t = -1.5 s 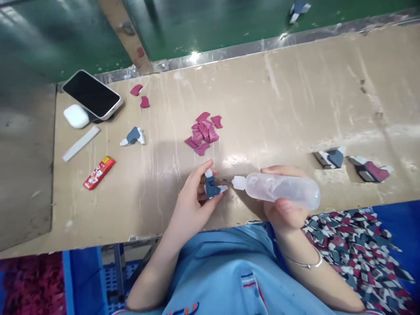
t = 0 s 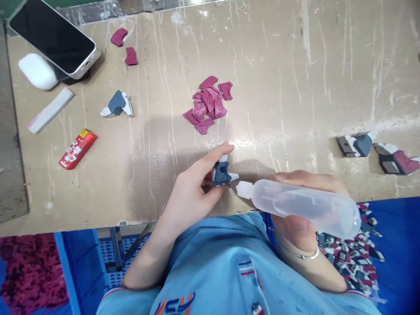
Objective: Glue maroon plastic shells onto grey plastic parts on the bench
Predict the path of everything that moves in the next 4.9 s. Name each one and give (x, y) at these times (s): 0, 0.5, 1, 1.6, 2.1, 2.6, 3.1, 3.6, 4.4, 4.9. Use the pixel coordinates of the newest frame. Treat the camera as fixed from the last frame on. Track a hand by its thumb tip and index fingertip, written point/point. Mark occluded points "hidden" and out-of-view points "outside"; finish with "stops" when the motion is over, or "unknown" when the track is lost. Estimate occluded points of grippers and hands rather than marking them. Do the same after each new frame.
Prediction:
translucent glue bottle: (302, 206) (318, 214) (320, 201) (323, 183) (332, 115) stops
grey plastic part: (222, 172) (222, 171) (221, 173) (219, 173) (208, 171) (206, 165) (205, 164) (202, 170) (210, 172) (224, 171)
maroon plastic shell: (225, 90) (225, 90) (225, 90) (225, 90) (225, 90) (220, 105) (205, 166) (201, 175) (204, 175) (221, 182)
left hand: (220, 186)/(234, 148) (226, 183)/(233, 147) (224, 183)/(233, 148) (225, 183)/(226, 151) (214, 174)/(214, 146) (213, 175)/(211, 143) (211, 178)/(215, 140) (217, 185)/(212, 142) (216, 180)/(210, 137) (220, 183)/(215, 170)
right hand: (292, 214)/(269, 182) (240, 201)/(241, 178) unknown

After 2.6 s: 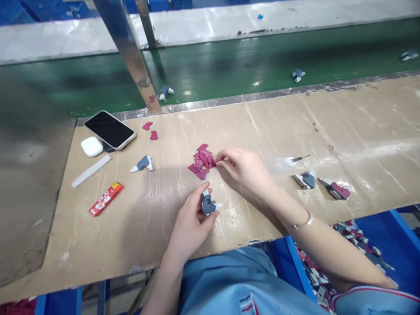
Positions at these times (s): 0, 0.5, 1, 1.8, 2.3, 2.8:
grey plastic part: (209, 204) (208, 203) (207, 207) (213, 207) (222, 207) (225, 207)
maroon plastic shell: (213, 161) (209, 204) (207, 211) (209, 210) (221, 214) (225, 215)
left hand: (215, 212)/(210, 186) (214, 214)/(213, 184) (219, 218)/(212, 188) (218, 214)/(210, 184) (221, 217)/(216, 206) (230, 216)/(221, 216)
right hand: (219, 162)/(214, 165) (223, 212)/(206, 204) (221, 217)/(206, 213) (220, 218)/(215, 209) (226, 210)/(220, 200) (229, 211)/(228, 206)

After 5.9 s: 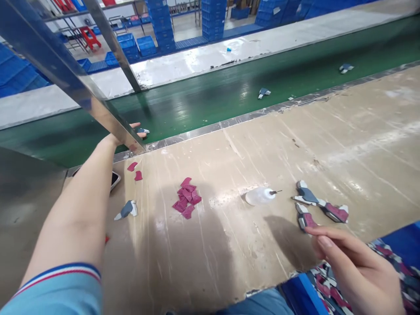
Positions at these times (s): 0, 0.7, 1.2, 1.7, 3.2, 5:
translucent glue bottle: (261, 196) (261, 201) (249, 249) (251, 258) (265, 261) hidden
grey plastic part: (142, 132) (135, 265) (202, 253) (208, 252) stops
left hand: (142, 122)/(140, 125) (152, 241)/(124, 260) (211, 264)/(195, 226) (213, 267)/(201, 226) (211, 266)/(202, 228) (210, 268)/(204, 234)
right hand: (307, 233)/(307, 235) (264, 194)/(251, 206) (231, 268)/(235, 239) (226, 272)/(231, 244) (240, 276)/(240, 241) unknown

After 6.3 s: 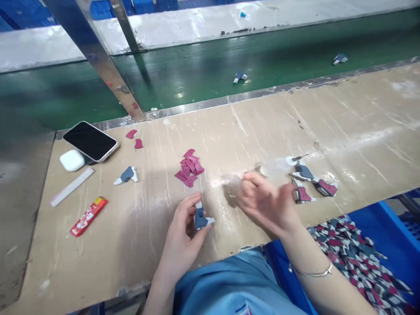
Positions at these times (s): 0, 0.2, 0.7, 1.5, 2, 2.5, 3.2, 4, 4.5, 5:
grey plastic part: (201, 218) (200, 216) (201, 215) (200, 214) (200, 213) (199, 219) (206, 212) (207, 219) (209, 230) (212, 232)
maroon plastic shell: hidden hidden (191, 168) (201, 217) (200, 214) (196, 221) (204, 216) (205, 227) (206, 235) (209, 236)
left hand: (205, 221)/(199, 198) (205, 220)/(198, 196) (206, 220)/(196, 195) (205, 222)/(199, 194) (203, 222)/(200, 193) (205, 227)/(197, 204) (204, 215)/(204, 204) (209, 223)/(186, 218) (206, 235)/(192, 230) (214, 239)/(183, 236)
right hand: (257, 181)/(229, 178) (203, 176)/(193, 168) (197, 172)/(192, 174) (211, 225)/(196, 225) (209, 225)/(198, 225) (206, 228)/(205, 223) (209, 227)/(221, 217) (208, 224)/(205, 213) (208, 233)/(199, 218) (211, 239)/(206, 225)

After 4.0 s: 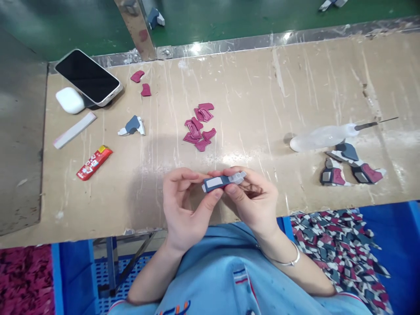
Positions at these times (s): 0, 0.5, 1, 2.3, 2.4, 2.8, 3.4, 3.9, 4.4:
grey plastic part: (222, 182) (222, 194) (227, 196) (224, 182) (224, 183) (225, 184) (239, 191) (233, 186) (237, 189)
maroon plastic shell: (217, 190) (218, 197) (222, 199) (217, 189) (217, 189) (218, 192) hidden hidden (232, 192)
left hand: (223, 186)/(196, 177) (221, 197)/(201, 191) (229, 203)/(190, 196) (216, 192)/(198, 177) (216, 194)/(197, 177) (213, 195)/(200, 184) (224, 202)/(215, 172) (224, 188)/(226, 182) (245, 198)/(224, 196)
right hand: (224, 186)/(219, 176) (224, 195)/(209, 181) (231, 201)/(217, 188) (215, 188)/(217, 177) (216, 189)/(219, 177) (219, 194)/(214, 179) (234, 204)/(225, 189) (234, 191)/(222, 183) (250, 180)/(225, 182)

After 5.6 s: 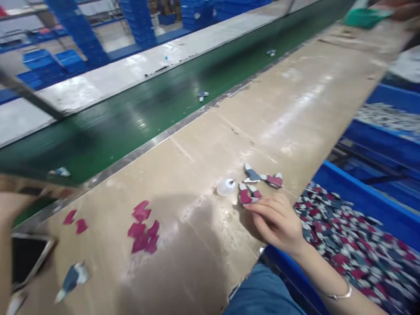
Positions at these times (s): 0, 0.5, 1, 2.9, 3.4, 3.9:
translucent glue bottle: (226, 187) (226, 187) (224, 196) (227, 276) (232, 280) (234, 268)
grey plastic part: (60, 172) (86, 250) outside (190, 264) stops
right hand: (255, 209)/(244, 211) (244, 218)/(232, 216) (217, 180)/(218, 203) outside/(202, 271) (207, 311)/(205, 268) (211, 304)/(205, 256)

